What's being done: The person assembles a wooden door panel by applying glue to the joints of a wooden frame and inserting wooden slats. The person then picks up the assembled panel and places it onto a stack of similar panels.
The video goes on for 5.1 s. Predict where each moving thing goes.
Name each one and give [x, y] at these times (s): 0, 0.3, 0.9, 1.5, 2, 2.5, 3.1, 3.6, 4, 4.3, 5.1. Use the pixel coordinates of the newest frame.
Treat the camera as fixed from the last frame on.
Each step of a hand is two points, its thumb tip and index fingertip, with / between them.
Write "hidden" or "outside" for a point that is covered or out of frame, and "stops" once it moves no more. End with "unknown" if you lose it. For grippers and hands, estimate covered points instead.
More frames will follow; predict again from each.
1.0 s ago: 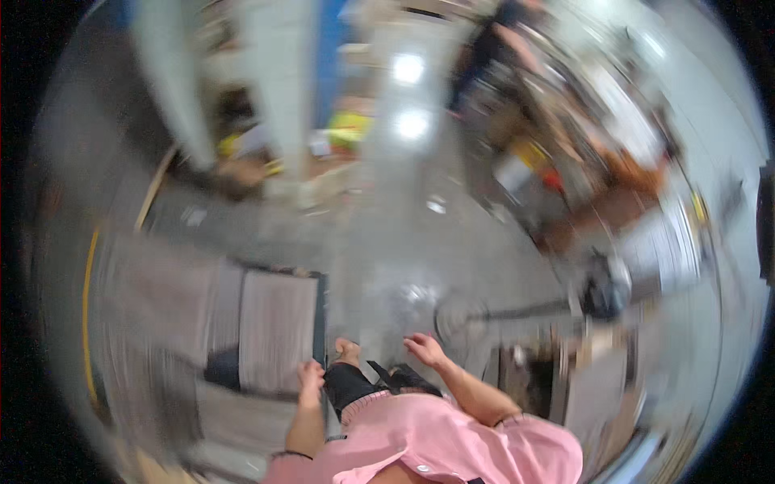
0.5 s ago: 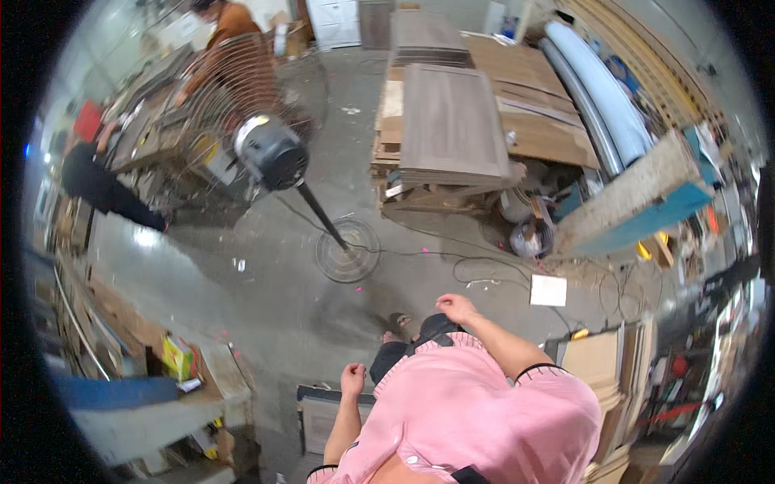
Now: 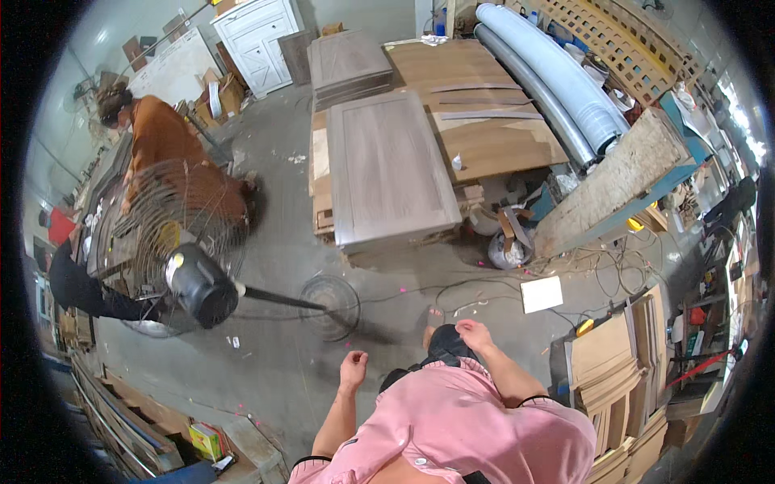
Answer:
long grey wood-grain slat: [490, 115] [490, 115] [488, 110] [493, 108] [458, 147] [408, 213] [542, 225] [546, 220] [537, 227] [536, 244] [528, 222]
left hand: [365, 355]/[363, 356] [388, 271]/[388, 270] [448, 128]/[448, 118] [449, 137]/[454, 146] [410, 247]/[417, 240] [372, 188]/[385, 167] [416, 259]/[429, 252] [382, 238]/[391, 228] [379, 255]/[386, 250] [384, 205]/[389, 200] [421, 214]/[430, 193]
right hand: [457, 326]/[457, 323] [465, 251]/[463, 249] [479, 320]/[476, 324] [485, 207]/[485, 211] [443, 232]/[455, 228] [425, 276]/[447, 266] [469, 273]/[479, 278] [465, 277]/[478, 282] [460, 282]/[472, 283] [458, 297]/[469, 301] [464, 282]/[481, 289]

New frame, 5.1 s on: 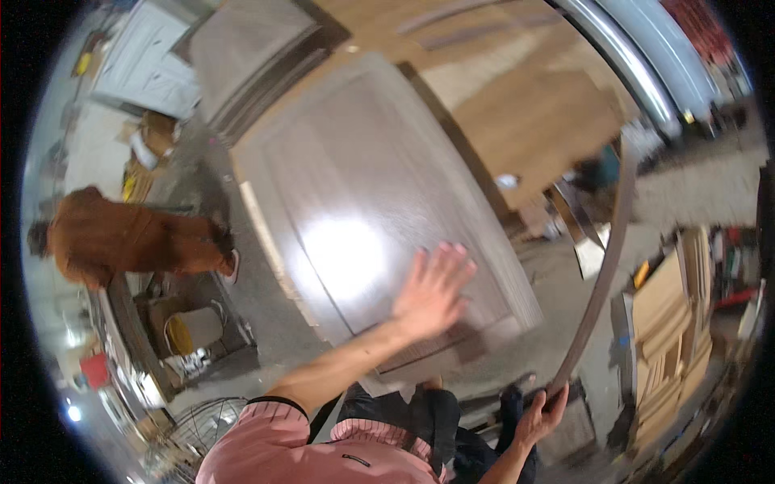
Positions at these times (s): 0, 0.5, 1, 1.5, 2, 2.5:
long grey wood-grain slat: [614, 252] [507, 211] [353, 228] [391, 205] [394, 207] [386, 196]
left hand: [464, 304]/[469, 262] [316, 267]/[306, 245] [298, 244]/[278, 210] [302, 136]/[303, 92] [310, 143]/[312, 98] [326, 159]/[321, 114]
right hand: [545, 390]/[563, 379] [502, 361]/[529, 346] [419, 304]/[441, 276] [428, 269]/[454, 244] [432, 268]/[456, 242] [444, 272]/[464, 250]

